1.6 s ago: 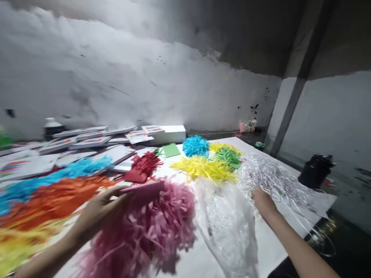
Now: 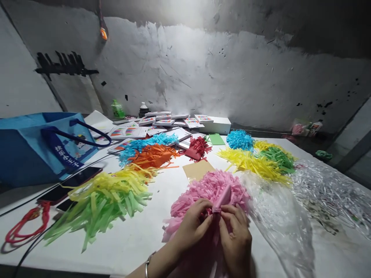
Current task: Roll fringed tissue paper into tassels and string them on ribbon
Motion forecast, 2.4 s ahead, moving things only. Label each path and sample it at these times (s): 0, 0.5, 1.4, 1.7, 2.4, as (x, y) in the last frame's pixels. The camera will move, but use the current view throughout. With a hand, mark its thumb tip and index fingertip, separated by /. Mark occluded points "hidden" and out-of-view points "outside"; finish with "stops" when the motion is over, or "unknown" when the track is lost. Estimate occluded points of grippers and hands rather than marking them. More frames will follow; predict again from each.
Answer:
large pink fringed tissue bundle: (210, 202) (210, 203) (217, 212) (217, 214) (215, 202)
left hand: (214, 214)/(217, 213) (207, 210)/(214, 205) (213, 201)/(210, 202) (217, 194)/(214, 198) (219, 213)/(220, 198)
right hand: (221, 216)/(218, 216) (227, 206)/(221, 198) (276, 198)/(271, 196) (258, 217)/(260, 207) (224, 210)/(223, 217)

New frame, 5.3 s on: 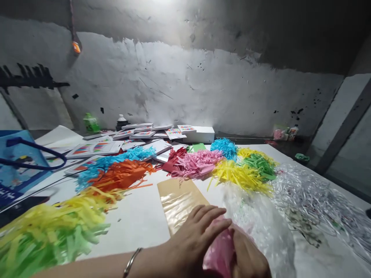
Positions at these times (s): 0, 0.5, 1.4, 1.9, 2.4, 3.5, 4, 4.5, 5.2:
pink fringed tissue sheet: (221, 251) outside (217, 217) (199, 255) outside outside outside outside outside
pink fringed tissue sheet: hidden hidden (164, 244) (140, 191) stops
left hand: (223, 263)/(231, 220) (152, 255)/(168, 250) (151, 220)/(159, 225) (157, 237)/(170, 204) outside outside outside outside outside
right hand: (232, 245)/(225, 228) outside/(180, 260) (240, 220)/(237, 212) (212, 277)/(199, 262) outside/(197, 272) outside outside outside/(183, 269) outside

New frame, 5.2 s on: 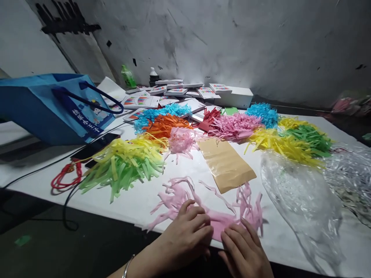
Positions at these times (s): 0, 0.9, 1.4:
pink fringed tissue sheet: (217, 222) (222, 229) (225, 234)
left hand: (213, 243)/(214, 232) (211, 219)/(207, 227) (213, 227)/(215, 229)
right hand: (225, 246)/(221, 235) (235, 226)/(235, 232) (236, 242)/(228, 240)

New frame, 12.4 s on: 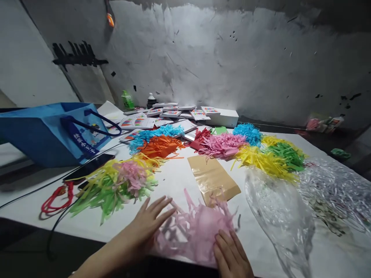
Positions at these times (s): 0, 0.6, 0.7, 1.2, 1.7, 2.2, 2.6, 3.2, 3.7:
pink fringed tissue sheet: (204, 230) (201, 238) (204, 237) (206, 241) (203, 239) (204, 239) (203, 238) (206, 237) (200, 240)
left hand: (157, 229)/(180, 212) (189, 241)/(189, 216) (200, 267)/(202, 239) (193, 250)/(203, 247) (186, 241)/(193, 250) (190, 252)/(199, 248) (189, 234)/(189, 241) (188, 225)/(189, 230) (172, 217)/(178, 211)
right hand: (222, 255)/(213, 248) (221, 266)/(210, 255) (220, 267)/(209, 255) (282, 237)/(279, 223) (219, 264)/(208, 255) (227, 265)/(211, 254) (216, 239)/(214, 237) (240, 230)/(237, 219) (203, 263)/(199, 252)

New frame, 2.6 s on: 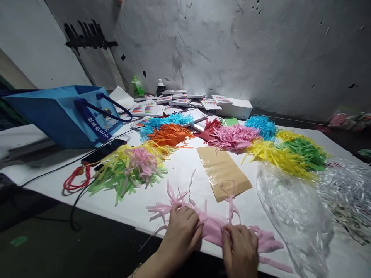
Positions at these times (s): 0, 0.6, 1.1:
left hand: (198, 223)/(198, 230) (197, 214)/(198, 219) (181, 205)/(187, 200)
right hand: (226, 231)/(223, 229) (252, 226)/(248, 214) (212, 252)/(208, 241)

